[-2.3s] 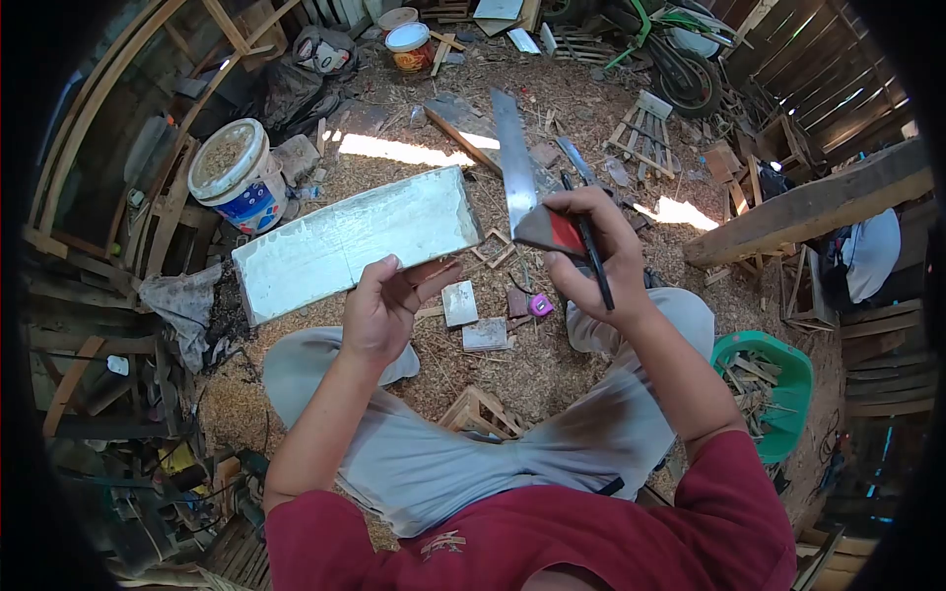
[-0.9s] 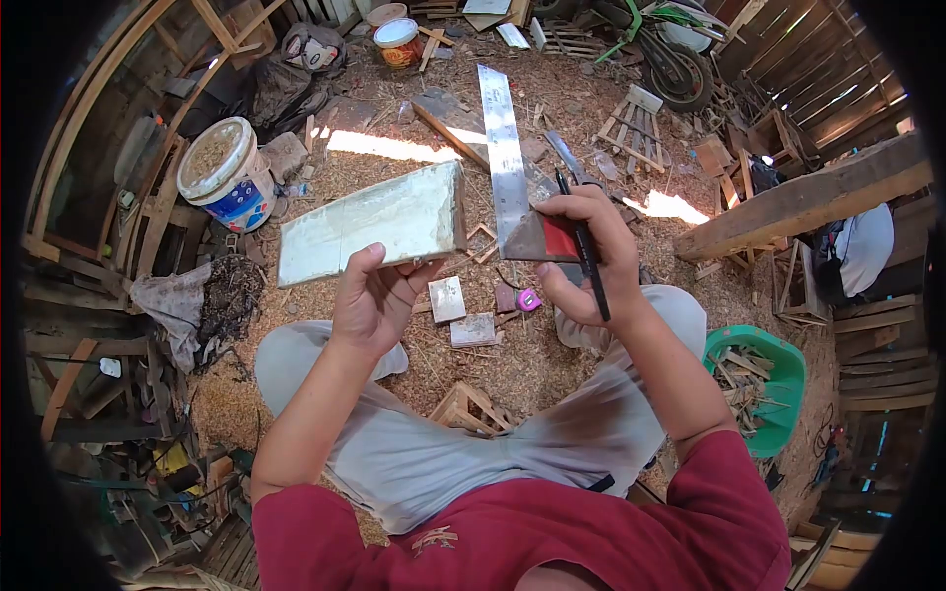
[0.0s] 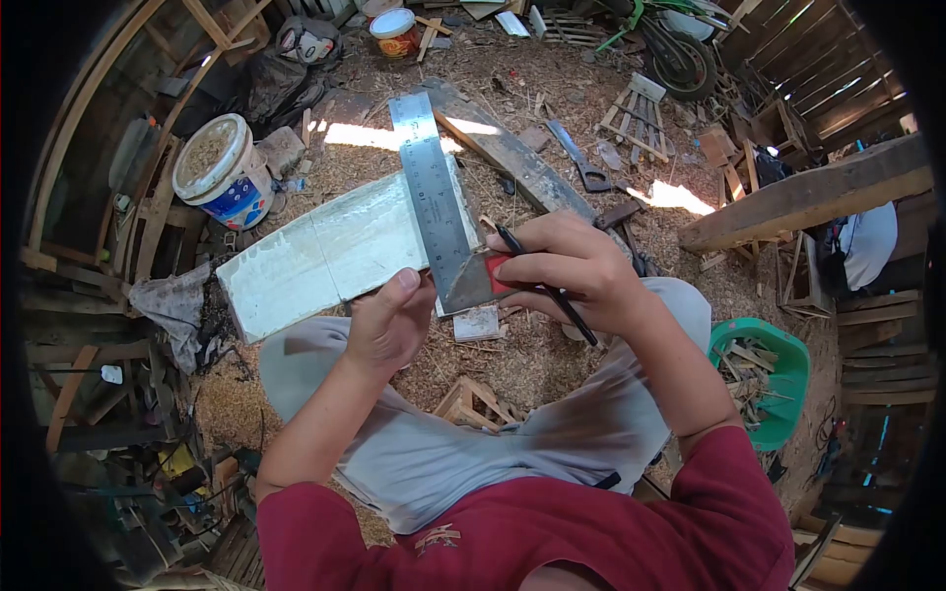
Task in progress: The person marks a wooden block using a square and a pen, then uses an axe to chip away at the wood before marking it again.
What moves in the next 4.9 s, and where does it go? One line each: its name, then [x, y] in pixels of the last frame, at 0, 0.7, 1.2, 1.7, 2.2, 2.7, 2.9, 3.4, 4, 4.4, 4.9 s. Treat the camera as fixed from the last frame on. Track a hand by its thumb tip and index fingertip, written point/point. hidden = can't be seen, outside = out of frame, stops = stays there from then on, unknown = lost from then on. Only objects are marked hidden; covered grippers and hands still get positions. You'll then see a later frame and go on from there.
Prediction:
white-painted wooden block: [343, 250] [349, 236] [345, 241] [340, 244] [304, 248] [311, 253] [311, 258] [322, 263] [357, 237] [352, 231] [316, 228]
steel try square with red handle: [448, 244] [453, 242] [449, 241] [445, 236] [521, 180] [508, 287] [487, 279] [497, 288] stops
black pen: [550, 287] [555, 283] [553, 281] [548, 274] [571, 224] [520, 299] [516, 277] [492, 262] [489, 229] [489, 206] [474, 192]
left hand: [400, 271]/[426, 224] [433, 245]/[441, 207] [440, 250]/[434, 214] [412, 245]/[429, 222] [362, 226]/[367, 208] [353, 243]/[359, 234] [358, 246]/[362, 235] [366, 239]/[393, 237] [384, 221]/[416, 197] [352, 220]/[408, 174] [338, 205]/[348, 187]
right hand: [513, 309]/[505, 273] [522, 308]/[509, 271] [524, 302]/[511, 270] [513, 299]/[504, 259] [528, 215]/[533, 203] [504, 304]/[509, 291] [486, 274]/[490, 270] [439, 255]/[432, 258] [444, 216]/[450, 240] [444, 184]/[445, 212] [445, 196]/[451, 185]

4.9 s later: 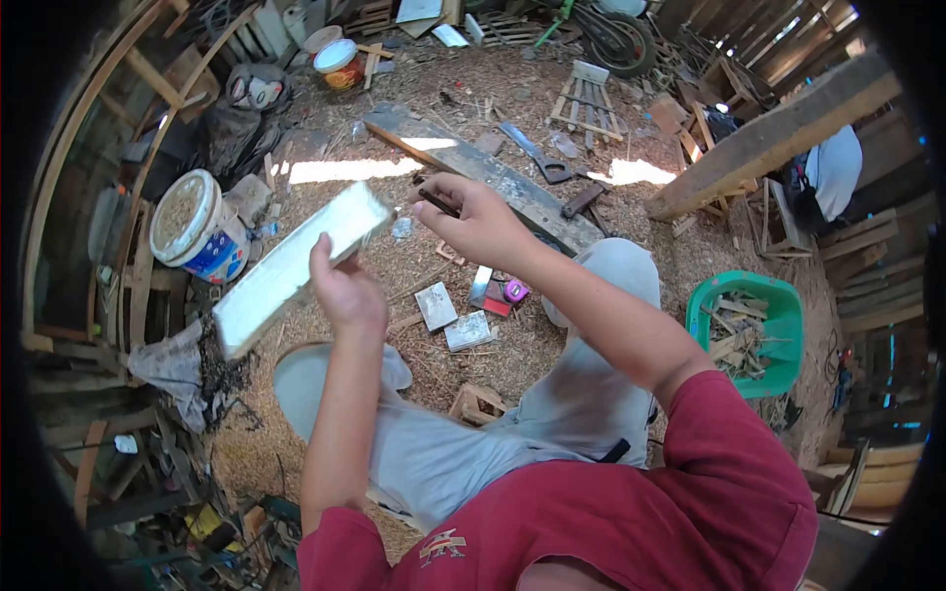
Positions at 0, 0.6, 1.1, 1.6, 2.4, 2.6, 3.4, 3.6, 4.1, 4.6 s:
white-painted wooden block: [300, 263] [409, 200] [537, 158] [516, 170] [527, 155] [545, 144] [534, 152] [534, 155] [533, 153] [525, 157]
black pen: [439, 204] [615, 150] [577, 150] stops
axe with wooden handle: [584, 198] [584, 198] [584, 198] [595, 200] [622, 163] [587, 169] [552, 196] [562, 199] [554, 202] [554, 206]
left hand: [316, 238]/[323, 220] [381, 191]/[423, 192] [530, 150]/[534, 155] [524, 167]/[510, 169] [525, 152]/[526, 156] [543, 138]/[535, 133] [523, 135]/[519, 147] [527, 141]/[522, 152] [524, 140]/[518, 148] [519, 142]/[507, 144]
right hand: [413, 211]/[417, 201] [606, 176]/[593, 166] [581, 191]/[593, 195] [580, 199]/[583, 205] [600, 167]/[606, 162] [579, 180]/[582, 175] [565, 203]/[570, 190] [571, 203]/[576, 199] [561, 202]/[568, 196] [563, 203]/[568, 200]

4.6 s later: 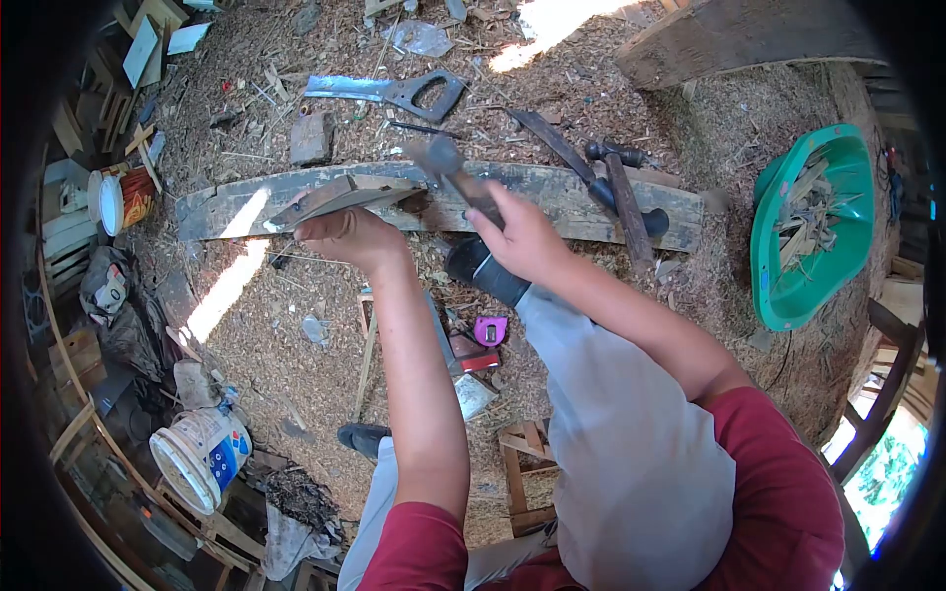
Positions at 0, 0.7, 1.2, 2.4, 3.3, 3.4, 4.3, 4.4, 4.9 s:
white-painted wooden block: [340, 199] [433, 271] [359, 187] [394, 176] [378, 197] [389, 190] [408, 170] [407, 171] [405, 178]
axe with wooden handle: [464, 182] [490, 179] [501, 152] [515, 121] [497, 166] [466, 166] [537, 132] [516, 159] [504, 158]
left hand: [290, 237]/[303, 182] [410, 245]/[421, 239] [336, 195]/[326, 181] [364, 197]/[349, 188] [368, 205]/[356, 193] [366, 205]/[353, 194] [385, 198]/[373, 183] [383, 195]/[372, 181] [380, 197]/[365, 185]
right hand: [473, 210]/[480, 184] [487, 207]/[488, 202] [501, 193]/[502, 187] [514, 236]/[515, 139] [520, 247]/[525, 151] [513, 231]/[519, 160] [534, 244]/[540, 142] [522, 239]/[529, 154] [527, 231]/[534, 157]

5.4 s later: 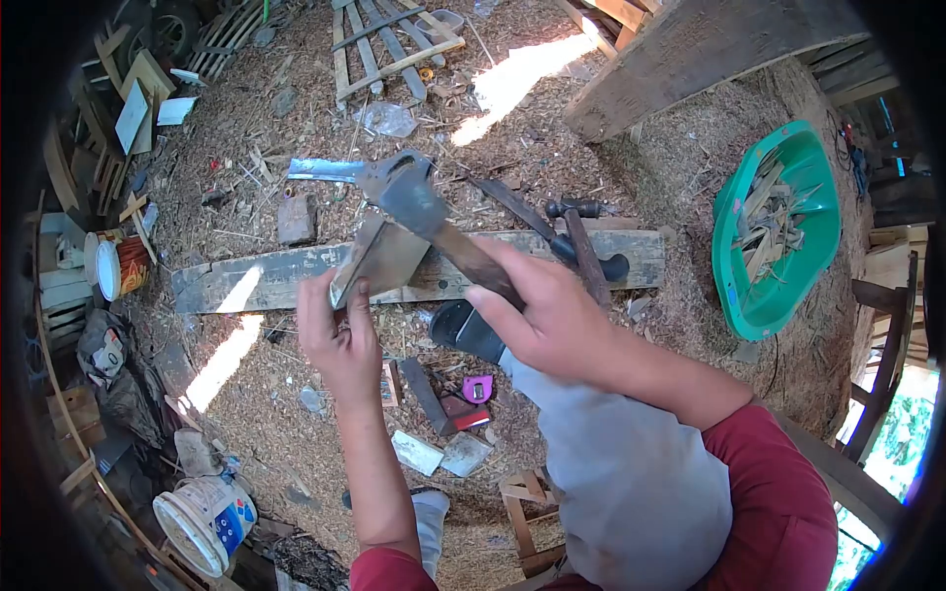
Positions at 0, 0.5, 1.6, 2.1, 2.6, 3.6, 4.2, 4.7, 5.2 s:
white-painted wooden block: [378, 257] [378, 260] [403, 309] [428, 366] [392, 345] [366, 354] [347, 378] outside outside
steel try square with red handle: [432, 411] [432, 411] [432, 411] [432, 411] [432, 411] [432, 411] [432, 411] [432, 411] [437, 430]
black pen: [378, 211] [378, 211] [378, 211] [378, 211] [378, 211] [372, 199] [298, 182] [392, 456] [469, 405]
axe with wooden handle: [448, 236] [460, 229] [472, 234] [437, 318] [463, 246] [417, 271] stops
left hand: [349, 282]/[337, 273] [351, 281]/[342, 271] [425, 282]/[377, 273] [443, 348]/[403, 301] [410, 342]/[361, 319] [392, 359]/[319, 331] [385, 392]/[295, 353] outside/[324, 590] outside
right hand: [472, 295]/[470, 236] [467, 293]/[463, 240] [477, 279]/[476, 256] [463, 345]/[449, 302] [476, 286]/[481, 246] [387, 228]/[388, 219] [308, 209]/[308, 204] [414, 456]/[412, 448] [491, 415]/[465, 390]

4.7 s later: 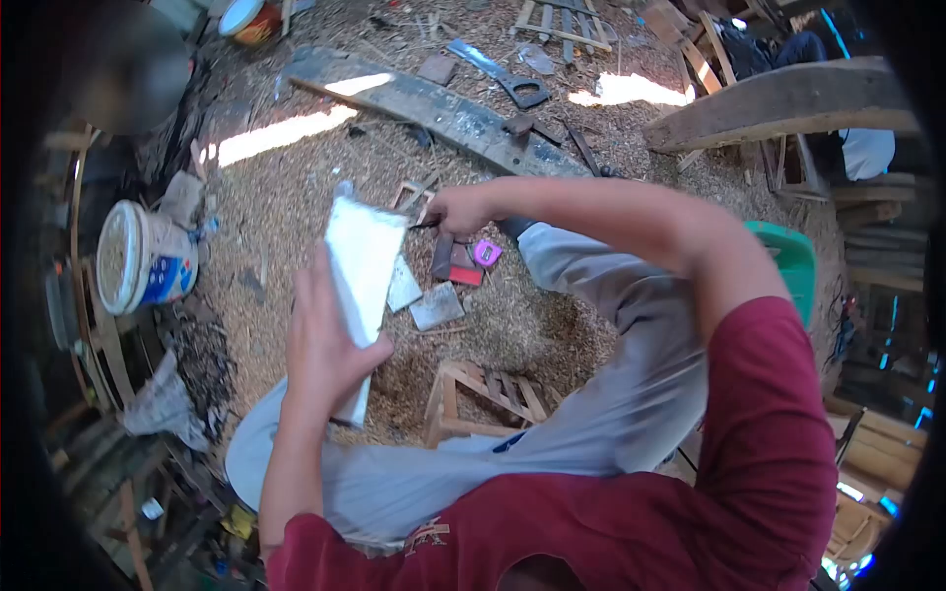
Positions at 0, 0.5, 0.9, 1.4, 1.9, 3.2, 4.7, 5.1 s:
white-painted wooden block: [362, 288] [370, 353] [320, 356] [306, 365] [284, 429] [285, 491] [289, 489] [281, 487]
steel try square with red handle: [442, 263] [445, 256] [442, 256] [432, 232] [252, 369] [312, 491] [314, 463] [307, 465]
black pen: [423, 225] [474, 260] [465, 250] [453, 265] [396, 337] [385, 486] [387, 467] [385, 468]
left hand: [376, 336]/[316, 241] [378, 403]/[326, 316] [343, 391]/[279, 310] [323, 422]/[266, 322] [309, 472]/[239, 380] [315, 504]/[247, 462] [278, 453]/[267, 445] [273, 457]/[263, 442]
right hand: [443, 232]/[438, 233] [484, 279]/[479, 247] [461, 290]/[460, 264] [455, 255]/[452, 227] [400, 385]/[323, 330] [408, 474]/[339, 484] [403, 453]/[340, 465] [397, 455]/[335, 467]

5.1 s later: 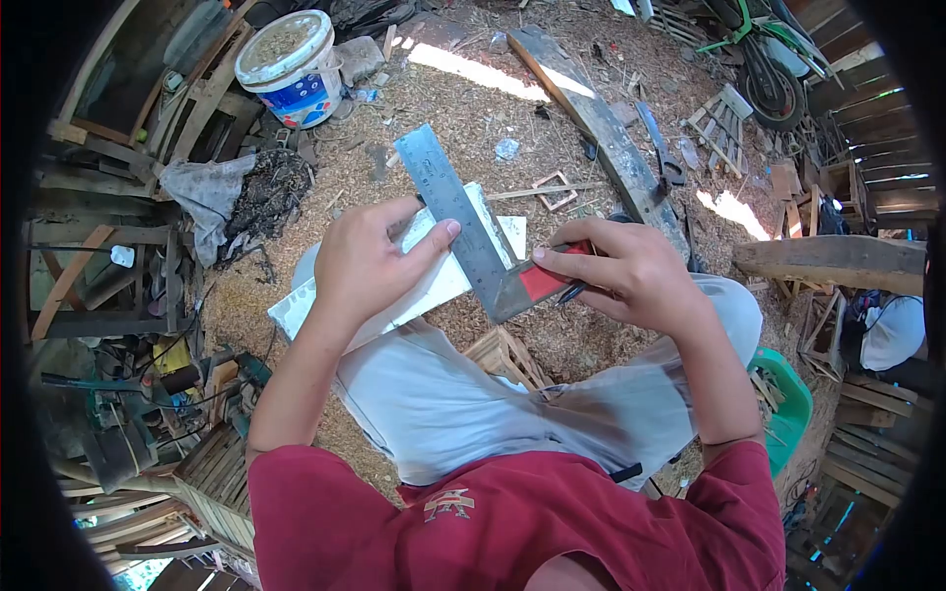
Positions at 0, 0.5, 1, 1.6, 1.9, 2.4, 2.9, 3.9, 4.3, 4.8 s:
black pen: [572, 293] [569, 297] [569, 295] [568, 295] [566, 295] [566, 295] [566, 294] [567, 285] [572, 272] [652, 237]
left hand: [446, 231]/[428, 221] [455, 227]/[430, 224] [459, 228]/[424, 233] [455, 231]/[424, 230] [459, 229]/[424, 233] [458, 230]/[424, 231] [459, 229]/[421, 235] [456, 227]/[414, 239] [455, 224]/[421, 232] [461, 225]/[429, 227]
right hand: [579, 292]/[542, 260] [582, 291]/[540, 262] [580, 294]/[544, 263] [578, 294]/[543, 263] [577, 294]/[540, 263] [578, 295]/[539, 262] [577, 293]/[539, 261] [573, 295]/[545, 256] [575, 296]/[553, 239] [697, 194]/[606, 194]

